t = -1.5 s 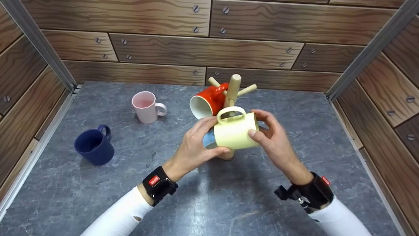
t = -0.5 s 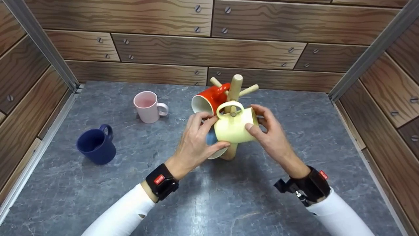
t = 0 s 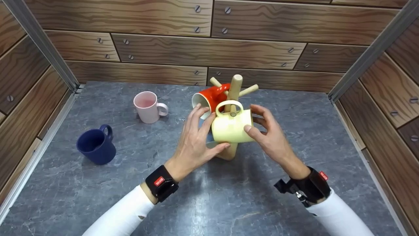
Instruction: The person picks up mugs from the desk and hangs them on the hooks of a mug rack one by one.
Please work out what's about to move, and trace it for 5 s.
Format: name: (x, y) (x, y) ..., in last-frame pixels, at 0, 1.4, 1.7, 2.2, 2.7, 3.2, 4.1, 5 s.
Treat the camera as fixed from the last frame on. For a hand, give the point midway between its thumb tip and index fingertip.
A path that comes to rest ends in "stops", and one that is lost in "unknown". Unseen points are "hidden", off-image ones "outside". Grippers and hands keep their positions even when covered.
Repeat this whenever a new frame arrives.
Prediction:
pale yellow mug: (232, 125) (236, 126) (236, 126) (236, 126) (236, 126) (235, 128) (221, 129) (214, 124)
wooden mug rack: (232, 109) (232, 109) (232, 109) (233, 99) (233, 99) (234, 100) (234, 111) (233, 118)
left hand: (228, 133) (241, 120) (245, 118) (244, 119) (243, 118) (241, 118) (223, 112) (219, 105)
right hand: (253, 119) (269, 98) (267, 87) (245, 82) (242, 83) (243, 85) (245, 90) (244, 91)

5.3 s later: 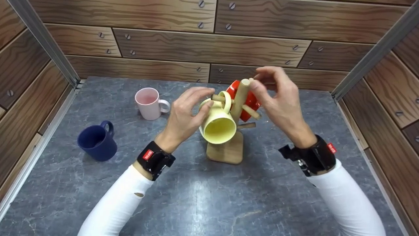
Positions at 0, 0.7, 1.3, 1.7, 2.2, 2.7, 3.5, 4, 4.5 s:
pink mug: (149, 104) (149, 104) (149, 104) (156, 103) (156, 104) (156, 107) (165, 129) (180, 154) (199, 166)
left hand: (217, 100) (182, 103) (164, 100) (163, 99) (160, 101) (161, 105) (166, 125) (181, 149) (198, 159)
right hand: (259, 81) (285, 101) (286, 110) (286, 113) (285, 114) (283, 113) (278, 122) (262, 137) (236, 163)

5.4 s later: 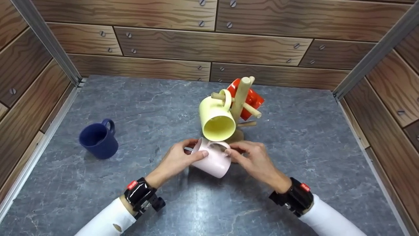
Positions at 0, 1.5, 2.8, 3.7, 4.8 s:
pink mug: (212, 158) (219, 150) (223, 149) stops
dark blue mug: (99, 140) (99, 140) (99, 140) (102, 139) (136, 135)
left hand: (209, 148) (211, 146) (141, 133) (109, 135) (140, 134)
right hand: (232, 153) (237, 140) (258, 137) stops

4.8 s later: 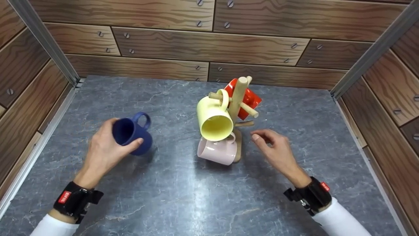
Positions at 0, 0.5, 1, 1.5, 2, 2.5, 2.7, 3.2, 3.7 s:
dark blue mug: (133, 135) (160, 152) (189, 171) (207, 175) (218, 172) (234, 164) (239, 157) (244, 140) (244, 135)
left hand: (138, 134) (165, 148) (195, 166) (212, 169) (222, 168) (230, 163) (234, 157) (238, 143) (240, 140)
right hand: (257, 138) (255, 140) (243, 153) (237, 161) (245, 158) (257, 148) (263, 141) (269, 122) (266, 115)

